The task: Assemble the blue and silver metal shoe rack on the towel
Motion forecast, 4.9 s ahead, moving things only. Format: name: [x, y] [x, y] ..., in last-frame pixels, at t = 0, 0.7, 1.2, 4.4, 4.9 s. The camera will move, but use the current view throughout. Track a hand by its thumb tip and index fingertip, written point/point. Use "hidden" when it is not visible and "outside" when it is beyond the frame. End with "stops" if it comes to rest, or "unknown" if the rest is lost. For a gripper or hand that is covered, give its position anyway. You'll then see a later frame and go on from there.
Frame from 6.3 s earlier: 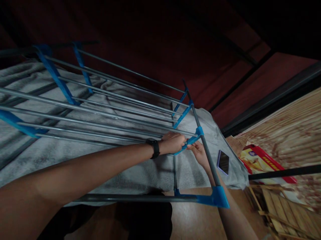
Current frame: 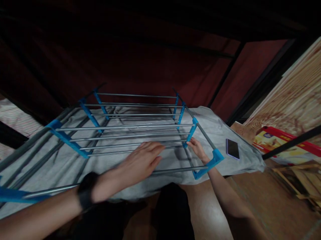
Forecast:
blue and silver metal shoe rack: [133, 132] [138, 132] [137, 132] [139, 141] [139, 141]
left hand: [158, 157]/[165, 152] [188, 142]/[185, 142] [187, 141]/[185, 143] unknown
right hand: [187, 143]/[187, 142] [187, 142]/[185, 139] [188, 142]/[184, 138] outside unknown

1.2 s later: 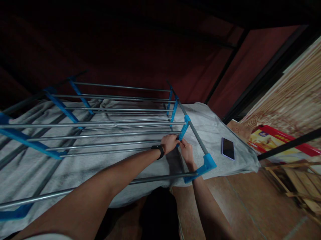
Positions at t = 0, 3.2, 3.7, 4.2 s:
blue and silver metal shoe rack: [121, 130] [122, 140] stops
right hand: [180, 142]/[177, 137] outside unknown

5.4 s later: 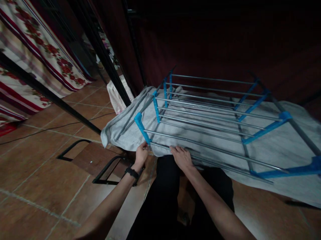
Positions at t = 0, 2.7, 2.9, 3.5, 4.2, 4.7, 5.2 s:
blue and silver metal shoe rack: [203, 120] [189, 115] stops
silver metal rod: [203, 159] [189, 152] [190, 152] [188, 152] stops
left hand: [148, 147]/[150, 142] [252, 178]/[253, 175] [254, 178]/[253, 176] [253, 177]/[253, 176] [254, 175]/[253, 174] [254, 174]/[255, 170] [257, 169]/[259, 168]

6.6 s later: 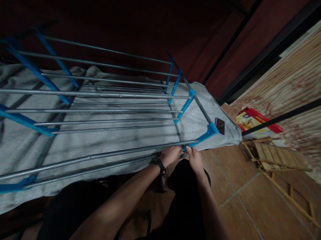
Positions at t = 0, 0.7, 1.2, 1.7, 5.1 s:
left hand: [183, 153]/[182, 152] [182, 153]/[181, 153] [182, 154]/[181, 152] [157, 159]/[160, 155] [171, 118]/[175, 116]
right hand: [188, 147]/[186, 148] [187, 147]/[185, 150] [188, 149]/[185, 149] [186, 152]/[183, 146] [178, 120]/[175, 117]

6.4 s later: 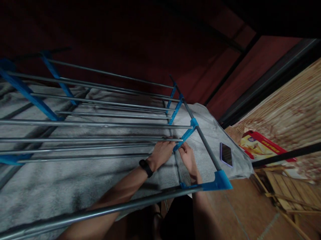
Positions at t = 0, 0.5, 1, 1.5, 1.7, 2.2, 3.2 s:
left hand: [173, 146]/[175, 145] [173, 146]/[178, 139] [177, 142]/[177, 140] [177, 142]/[177, 141] [176, 142]/[178, 140] [176, 140]/[182, 134] [176, 140]/[181, 136]
right hand: [180, 149]/[177, 147] [183, 147]/[181, 139] [183, 146]/[184, 135] [183, 144]/[182, 136] stops

